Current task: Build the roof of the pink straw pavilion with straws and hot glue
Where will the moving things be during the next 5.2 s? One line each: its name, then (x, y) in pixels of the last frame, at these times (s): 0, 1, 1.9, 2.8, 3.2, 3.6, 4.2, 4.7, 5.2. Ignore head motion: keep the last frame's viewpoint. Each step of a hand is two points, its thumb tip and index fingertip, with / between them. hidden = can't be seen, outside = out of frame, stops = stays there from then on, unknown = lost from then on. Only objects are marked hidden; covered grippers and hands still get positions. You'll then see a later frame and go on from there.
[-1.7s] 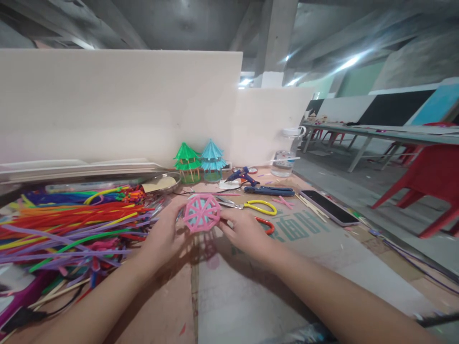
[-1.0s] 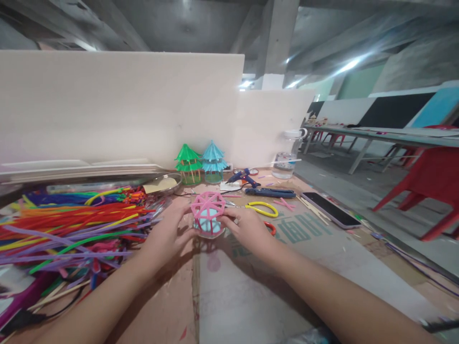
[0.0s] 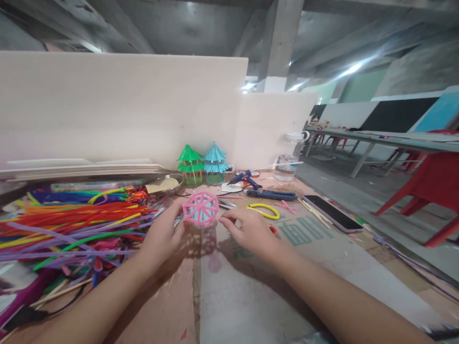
pink pavilion frame: (202, 209) (205, 219) (205, 216) (210, 218) (209, 218) (219, 214) (222, 209) stops
orange-handled scissors: (273, 230) (273, 230) (273, 230) (273, 230) (273, 230) (273, 230) (273, 230) (256, 223) (262, 214)
left hand: (189, 217)/(196, 203) (199, 228)/(203, 207) (201, 227)/(202, 205) (203, 230)/(204, 210) (205, 230)/(202, 208) (200, 228)/(200, 207) (194, 231)/(198, 212) (188, 230)/(191, 223) (187, 230)/(190, 231)
right hand: (219, 219)/(217, 222) (221, 229)/(218, 236) (222, 223)/(218, 215) (227, 221)/(218, 215) (225, 220)/(217, 213) (231, 210)/(226, 210) (238, 214)/(232, 206) (252, 219)/(245, 210) (261, 209)/(255, 204)

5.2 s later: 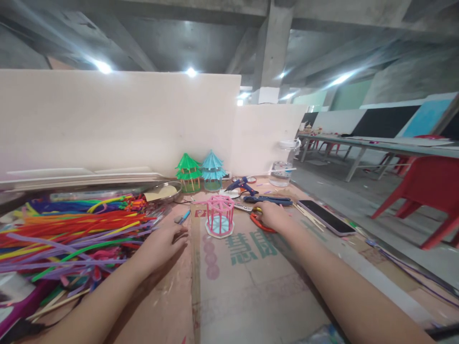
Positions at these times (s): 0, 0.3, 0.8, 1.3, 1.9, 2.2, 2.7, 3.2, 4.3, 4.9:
left hand: (186, 237)/(189, 238) (187, 237)/(189, 237) (162, 222)/(164, 229) (141, 206)/(147, 205) (137, 238)/(141, 215) (132, 227)/(136, 215) (126, 227)/(124, 215) (117, 236)/(116, 232) (151, 247)/(151, 243) (156, 248)/(159, 248)
right hand: (259, 215)/(252, 210) (259, 214)/(252, 209) (258, 214)/(252, 211) (258, 213)/(252, 210) (259, 215)/(253, 211) (244, 203)/(243, 206) (121, 253)/(118, 258) (123, 255)/(121, 260) (164, 247)/(162, 246) (174, 239)/(167, 241)

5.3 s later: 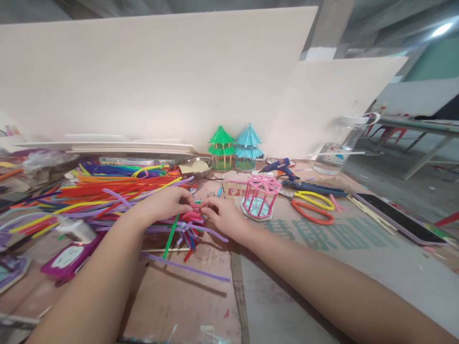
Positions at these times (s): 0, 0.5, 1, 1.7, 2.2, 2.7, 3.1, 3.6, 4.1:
pink pipe cleaner: hidden hidden hidden (188, 226) (205, 200) (332, 218) (313, 253) stops
pink pipe cleaner: hidden hidden hidden hidden hidden hidden (192, 203) hidden (252, 160)
left hand: (190, 210)/(190, 211) (189, 203)/(187, 207) (176, 236)/(187, 219) (178, 231)/(183, 234) (180, 222)/(181, 226) (190, 210)/(190, 215) (189, 204)/(189, 209) (190, 215)/(190, 216) (182, 233)/(181, 235)
right hand: (201, 210)/(196, 211) (198, 209)/(194, 212) (199, 252)/(197, 253) (194, 221)/(196, 221) (225, 190)/(225, 197) (302, 146)/(298, 134) (193, 207)/(198, 209) (229, 157)/(236, 172) (250, 174)/(248, 195)

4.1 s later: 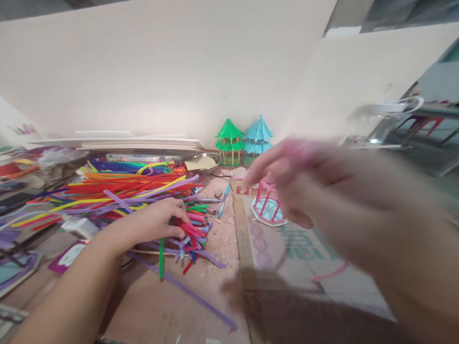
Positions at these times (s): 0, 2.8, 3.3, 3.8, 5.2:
pink pipe cleaner: hidden (298, 221) (298, 221) (298, 221) (313, 207)
bundle of multicolored pipe cleaners: (125, 196) hidden hidden hidden (199, 181)
right hand: (267, 173)/(264, 199) (314, 215)/(303, 208) (306, 223)/(294, 217) (307, 215)/(300, 221) (332, 209)/(325, 212)

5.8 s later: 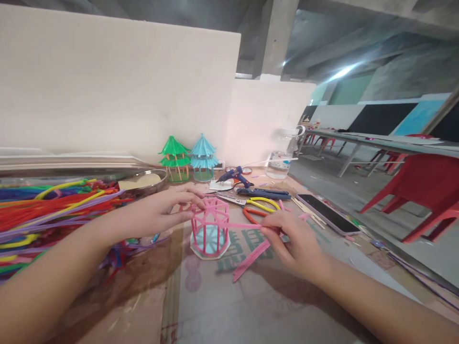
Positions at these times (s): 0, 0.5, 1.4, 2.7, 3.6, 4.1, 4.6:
pink pavilion frame: (211, 227) (216, 219) (220, 220) (223, 222) (205, 212) (205, 216) (205, 216)
pink pipe cleaner: (247, 226) (249, 229) (248, 222) (254, 207) (244, 227) (226, 224) (226, 224)
left hand: (199, 210)/(206, 212) (212, 217)/(206, 217) (222, 223)/(217, 225) (219, 224)/(211, 229) (205, 208)/(196, 214) (198, 216)/(206, 196) (198, 214)/(202, 203)
right hand: (265, 223)/(262, 229) (258, 229)/(253, 232) (254, 222)/(249, 226) (258, 203)/(253, 207) (248, 219)/(245, 217) (246, 183)/(246, 176) (234, 177)/(235, 179)

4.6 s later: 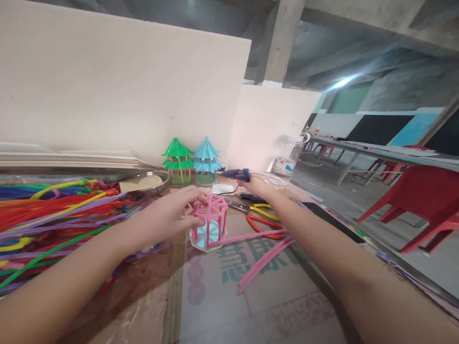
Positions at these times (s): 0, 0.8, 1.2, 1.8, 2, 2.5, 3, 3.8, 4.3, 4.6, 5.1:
pink pavilion frame: (209, 222) (201, 214) stops
blue hot glue gun: (237, 175) (249, 220) (247, 224) (245, 223) (246, 223) (245, 223) (244, 222) (245, 216) stops
left hand: (203, 219)/(207, 208) (202, 204)/(199, 206) (207, 207)/(201, 208) (206, 207)/(200, 207) (206, 207)/(200, 208) (207, 208)/(201, 208) (206, 207)/(200, 208) (197, 201)/(190, 205) stops
right hand: (238, 182)/(238, 183) (235, 229)/(241, 230) (235, 231)/(248, 233) (234, 230)/(246, 233) (233, 231)/(245, 232) (233, 230)/(244, 233) (235, 229)/(246, 232) (236, 223)/(240, 224) stops

